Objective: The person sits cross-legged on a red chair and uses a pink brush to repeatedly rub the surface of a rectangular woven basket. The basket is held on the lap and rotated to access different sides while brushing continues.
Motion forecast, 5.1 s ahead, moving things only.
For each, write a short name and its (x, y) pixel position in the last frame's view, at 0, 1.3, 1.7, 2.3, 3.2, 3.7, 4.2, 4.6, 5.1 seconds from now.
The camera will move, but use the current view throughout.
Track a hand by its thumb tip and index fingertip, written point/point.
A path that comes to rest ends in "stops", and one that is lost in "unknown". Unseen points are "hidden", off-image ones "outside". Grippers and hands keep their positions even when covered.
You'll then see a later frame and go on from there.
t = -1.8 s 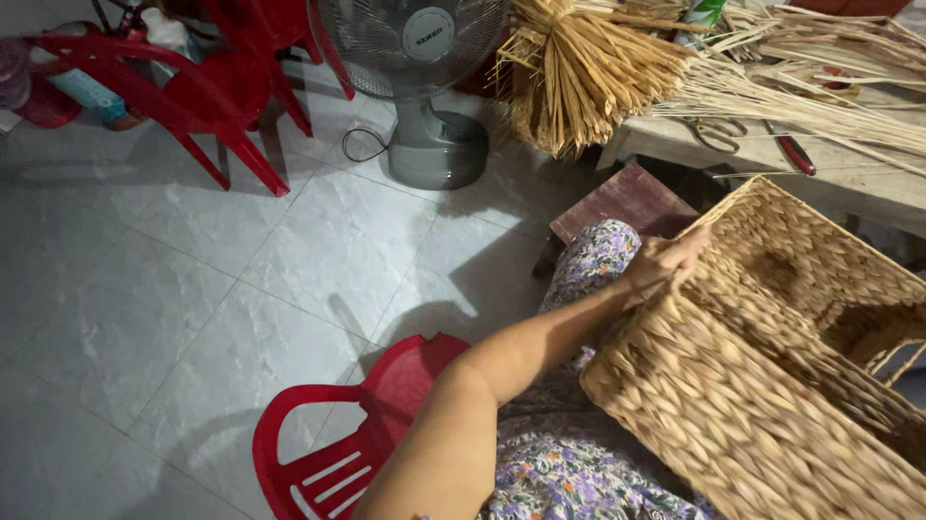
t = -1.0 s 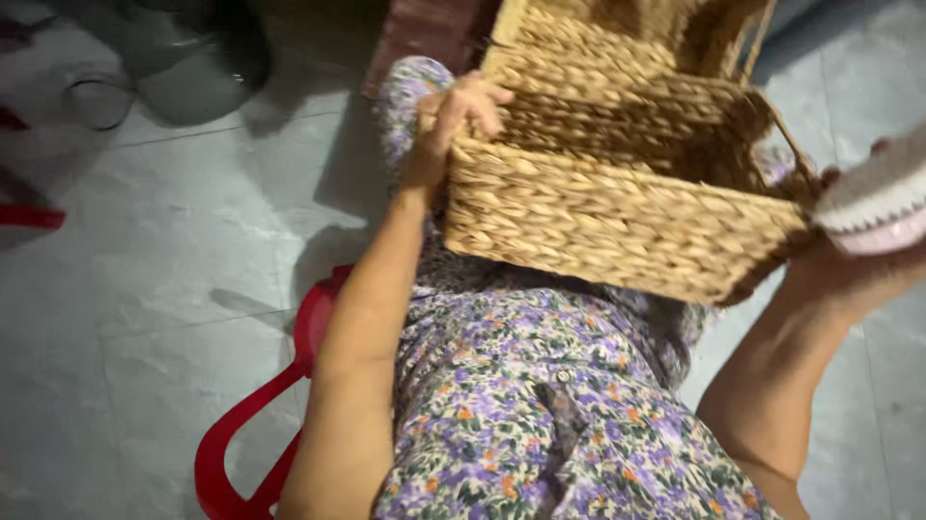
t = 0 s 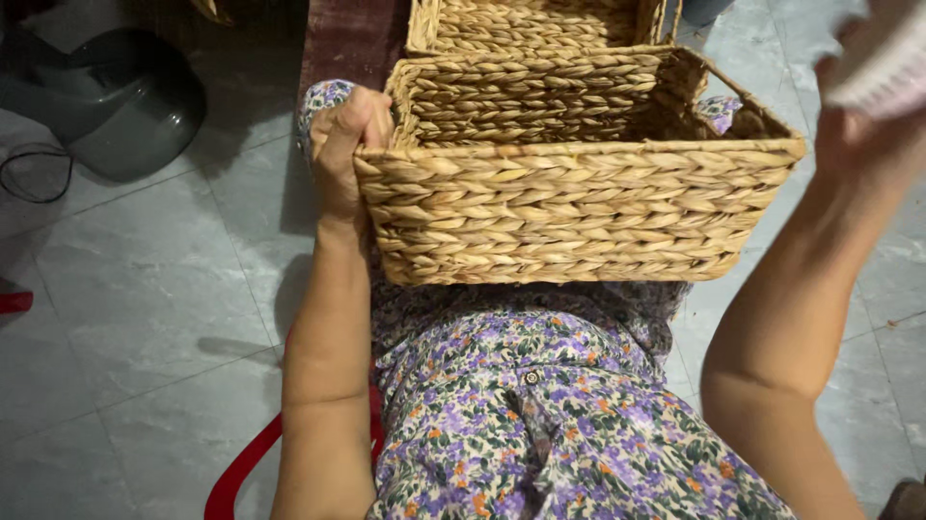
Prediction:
rectangular woven basket: (564, 170) (563, 111) (559, 87) (559, 78) (555, 85) (573, 77) (580, 78) (588, 74) (579, 78)
rectangular woven basket: (543, 20) hidden (875, 46) (805, 58) (787, 38) stops
pink scrub brush: (883, 58) hidden hidden (740, 61) (806, 92) (583, 71) (687, 54) (472, 70) (747, 17)
left hand: (356, 96)/(367, 153) outside/(380, 50) outside/(390, 32) outside/(390, 34) outside/(396, 24) (396, 1)/(424, 15) (406, 17)/(426, 34) (400, 12)/(433, 20) (401, 15)/(429, 37)

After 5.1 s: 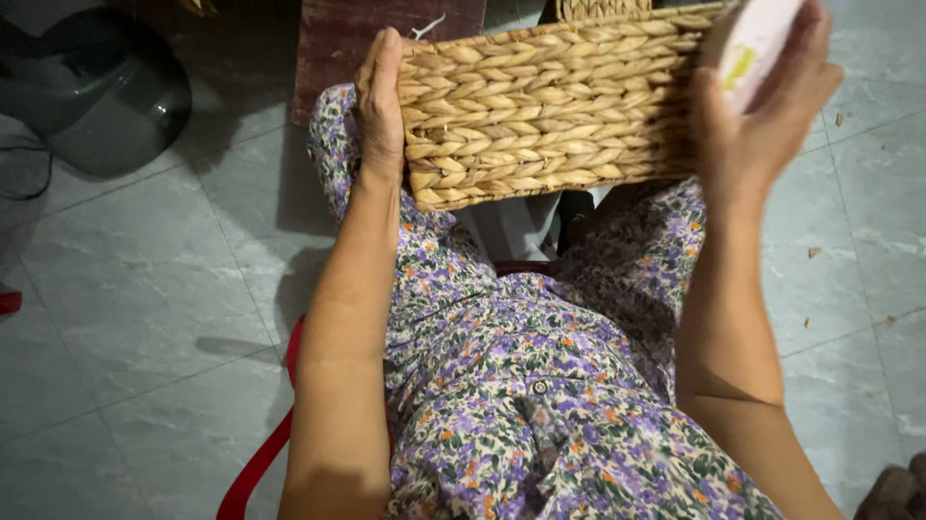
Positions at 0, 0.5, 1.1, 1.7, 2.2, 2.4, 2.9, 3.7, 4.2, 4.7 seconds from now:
rectangular woven basket: (576, 107) (583, 100) (586, 101) (585, 105) (592, 98) (588, 101) (587, 91) (586, 90) (589, 93) (594, 90)
pink scrub brush: (755, 51) (474, 149) (510, 125) (737, 51) (497, 87) (717, 40) (459, 157) (479, 152) (695, 77) (462, 81)
left hand: (385, 41)/(416, 62) (384, 39)/(412, 42) (382, 37)/(421, 58) (384, 32)/(424, 57) (384, 30)/(428, 54) stops
right hand: (700, 81)/(807, 12) (474, 195)/(506, 97) (496, 169)/(549, 84) (689, 99)/(801, 15) (489, 134)/(537, 33) (678, 83)/outside (461, 198)/(499, 102) (472, 195)/(515, 100) (644, 119)/(737, 37) (463, 132)/(500, 23)

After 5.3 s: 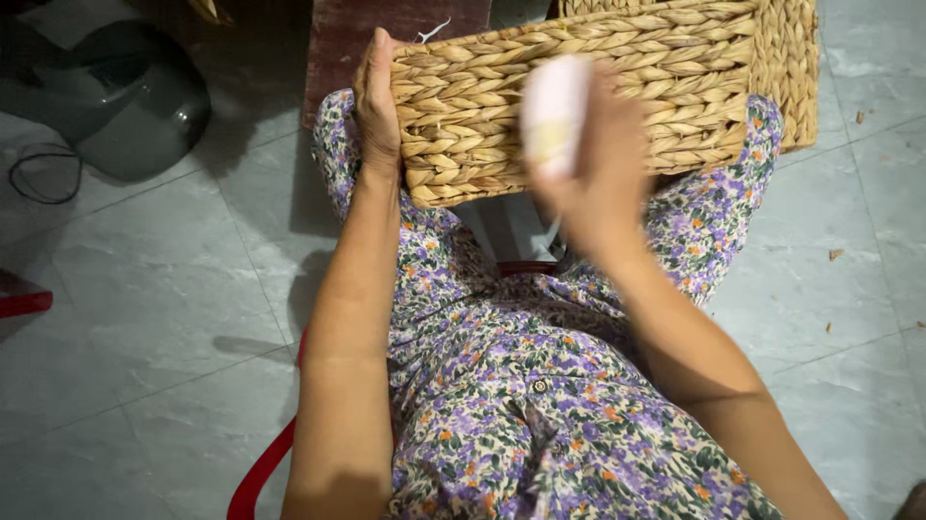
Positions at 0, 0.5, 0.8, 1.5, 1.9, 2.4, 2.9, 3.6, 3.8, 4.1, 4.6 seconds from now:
pink scrub brush: (556, 116) (639, 120) (616, 130) (771, 68) (774, 123) (813, 92) (803, 26) (503, 66) (488, 70) (733, 57) (497, 85)
left hand: (370, 40)/(411, 57) (372, 37)/(411, 59) (368, 38)/(407, 56) (367, 36)/(409, 51) (392, 102)/(376, 73) (425, 117)/(391, 55) (434, 46)/outside (407, 14)/(423, 2) (411, 0)/outside stops
right hand: (534, 156)/(597, 73) (604, 153)/(688, 72) (582, 158)/(671, 88) (728, 100)/(831, 32) (805, 133)/(812, 82) (841, 107)/(844, 51) outside (471, 115)/(542, 33) (481, 104)/(521, 22) (685, 85)/(786, 27) (489, 117)/(535, 39)

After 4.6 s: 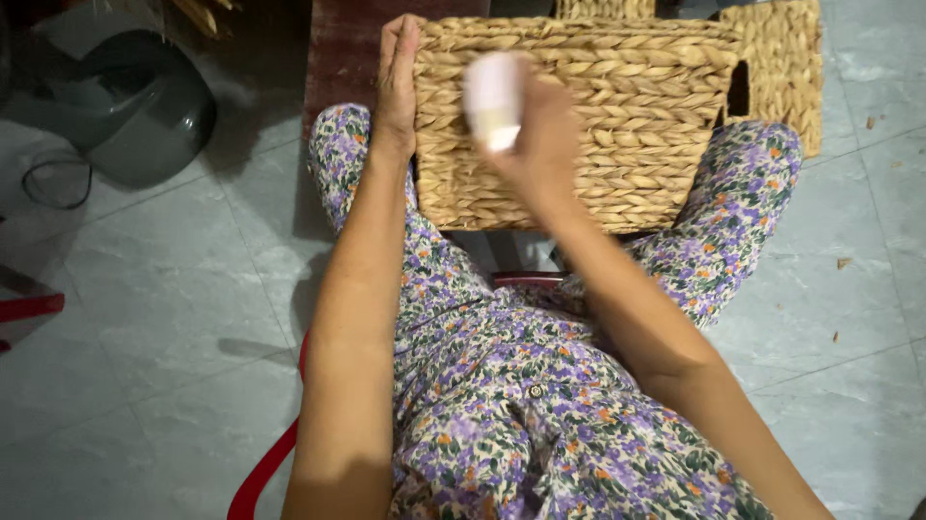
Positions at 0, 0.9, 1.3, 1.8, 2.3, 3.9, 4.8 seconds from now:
rectangular woven basket: (570, 123) (560, 123) (553, 125) (551, 127) (549, 130) (553, 120) (558, 124)
pink scrub brush: (493, 103) (723, 51) (727, 76) (733, 81) (734, 81) (752, 50) (752, 69)
left hand: (406, 24)/(425, 21) (402, 19)/(420, 16) (404, 22)/(409, 16) (527, 109)/(537, 92) (535, 102)/(542, 83) (543, 94)/(551, 11) (503, 39)/outside
right hand: (485, 133)/(529, 60) (685, 61)/(780, 10) (776, 47)/(776, 4) (778, 63)/(782, 16) (777, 64)/(787, 13) (776, 54)/(784, 1) (788, 61)/(799, 13)

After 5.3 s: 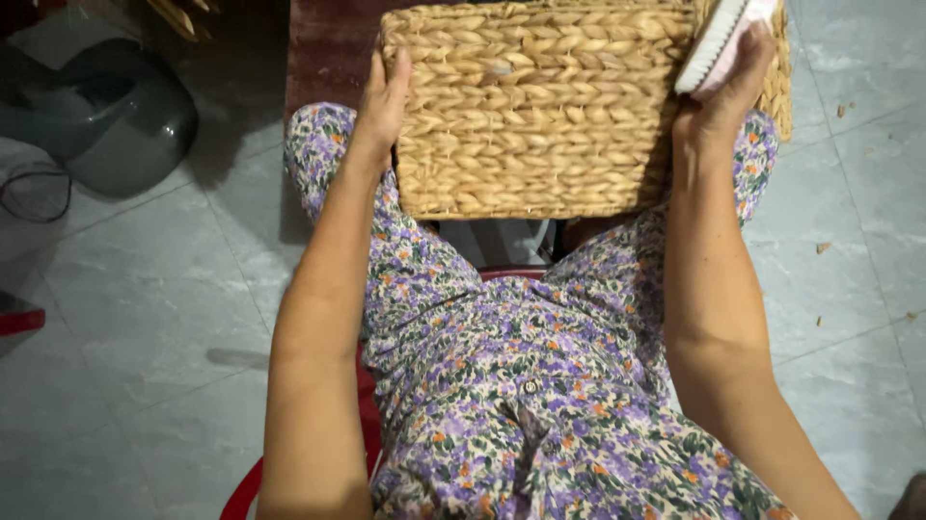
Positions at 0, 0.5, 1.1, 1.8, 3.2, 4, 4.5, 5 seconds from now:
rectangular woven basket: (538, 110) (548, 105) (558, 93) (560, 102) (556, 106) (562, 102) (559, 111) (552, 104)
pink scrub brush: (723, 43) (800, 10) (427, 138) (455, 154) (595, 126) (548, 50) (663, 49) (740, 38)
left hand: (404, 46)/(386, 39) (369, 33)/outside (361, 2)/outside outside (393, 1)/outside outside (392, 6)/outside (367, 0)/outside
right hand: (778, 16)/outside (849, 8)/outside (434, 171)/(474, 82) (444, 197)/(482, 119) (553, 154)/(643, 97) (529, 92)/(604, 16) (629, 72)/(726, 21) (686, 68)/(795, 5)

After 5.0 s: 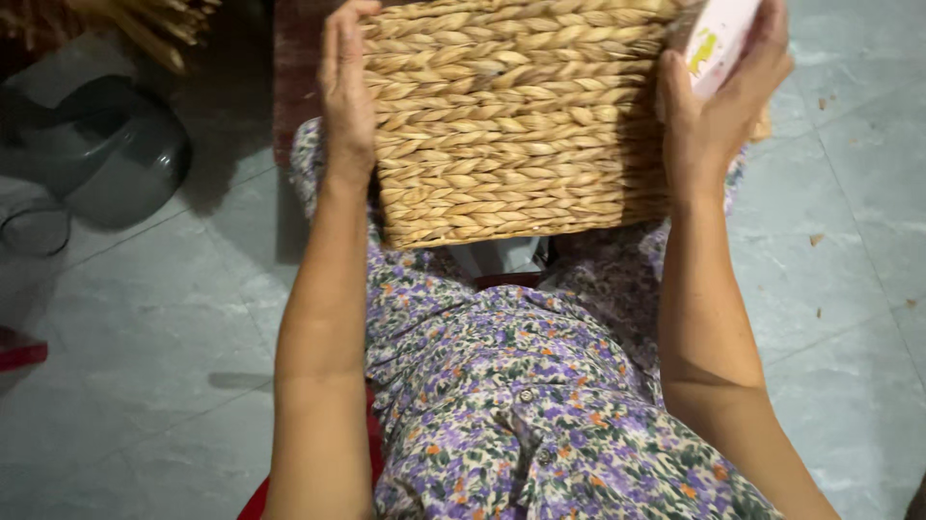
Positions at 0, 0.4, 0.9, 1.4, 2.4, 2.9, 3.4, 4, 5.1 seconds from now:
pink scrub brush: (715, 40) (398, 58) (693, 31) (439, 122) (604, 154) (420, 208) (699, 158) (699, 87) (471, 54)
left hand: (341, 27)/(378, 15) (322, 35)/(385, 13) (344, 29)/outside (355, 27)/outside (354, 31)/(370, 15) (360, 35)/(373, 21) (357, 35)/(366, 1) (356, 26)/(379, 14) (352, 27)/outside
right hand: (664, 72)/(766, 5) (382, 108)/(441, 0) (642, 71)/outside (438, 165)/(471, 77) (566, 181)/(630, 126) (433, 244)/(451, 169) (641, 174)/(729, 131) (653, 114)/(732, 52) (452, 96)/(513, 21)

